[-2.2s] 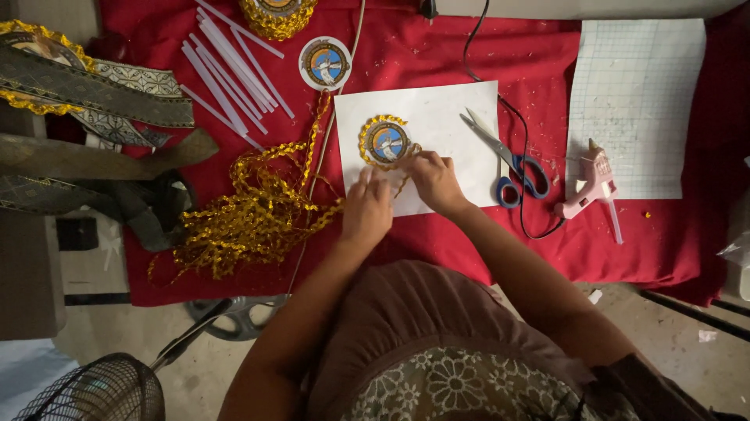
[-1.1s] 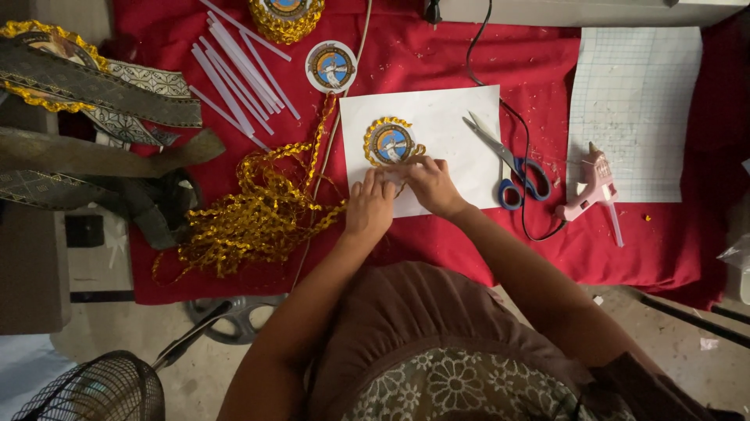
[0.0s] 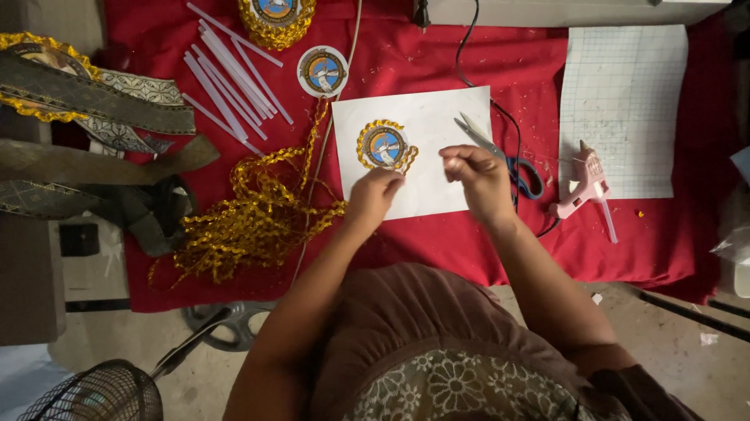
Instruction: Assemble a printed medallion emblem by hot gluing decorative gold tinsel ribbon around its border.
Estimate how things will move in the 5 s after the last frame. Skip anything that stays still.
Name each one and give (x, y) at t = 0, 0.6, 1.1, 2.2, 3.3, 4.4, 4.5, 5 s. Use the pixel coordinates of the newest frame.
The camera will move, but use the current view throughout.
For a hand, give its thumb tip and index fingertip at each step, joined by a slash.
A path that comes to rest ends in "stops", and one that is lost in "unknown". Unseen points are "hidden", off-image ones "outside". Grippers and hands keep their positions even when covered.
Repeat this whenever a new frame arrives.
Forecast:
gold tinsel ribbon: (401, 171) (390, 196) (385, 200) (389, 182) (355, 199) (355, 199) (355, 199) (364, 194)
left hand: (403, 181)/(402, 176) (333, 166)/(343, 176) (353, 213)/(359, 222) (382, 180)/(380, 183) (451, 163)/(447, 150) (428, 167)/(425, 169) (417, 162)/(415, 176) (355, 197)/(349, 195)
right hand: (448, 162)/(442, 157) (397, 186)/(394, 184) (396, 185)/(385, 163) (396, 188)/(388, 175) (481, 172)/(448, 156) (451, 175)/(446, 154) (454, 156)/(464, 142) (432, 136)/(434, 151)

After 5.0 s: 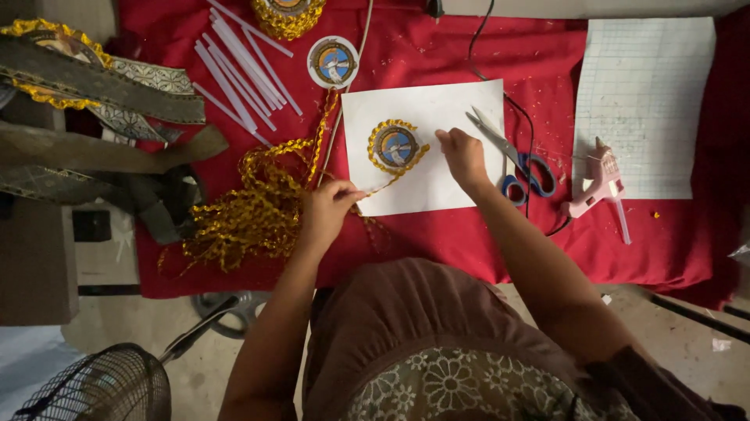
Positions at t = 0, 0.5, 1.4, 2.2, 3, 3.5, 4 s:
gold tinsel ribbon: (373, 191) (393, 180) (394, 174) (390, 182) (379, 185) (379, 185) (391, 178)
left hand: (362, 194)/(357, 192) (391, 211)/(385, 203) (389, 174)/(382, 165) (385, 179)/(381, 176) (497, 245)/(507, 227) (460, 210)/(475, 173) (386, 188)/(390, 185)
right hand: (441, 132)/(443, 147) (407, 215)/(401, 201) (407, 205)/(405, 197) (477, 167)/(480, 162) (497, 175)/(492, 195) (483, 173)/(470, 175) (498, 142)/(500, 144)

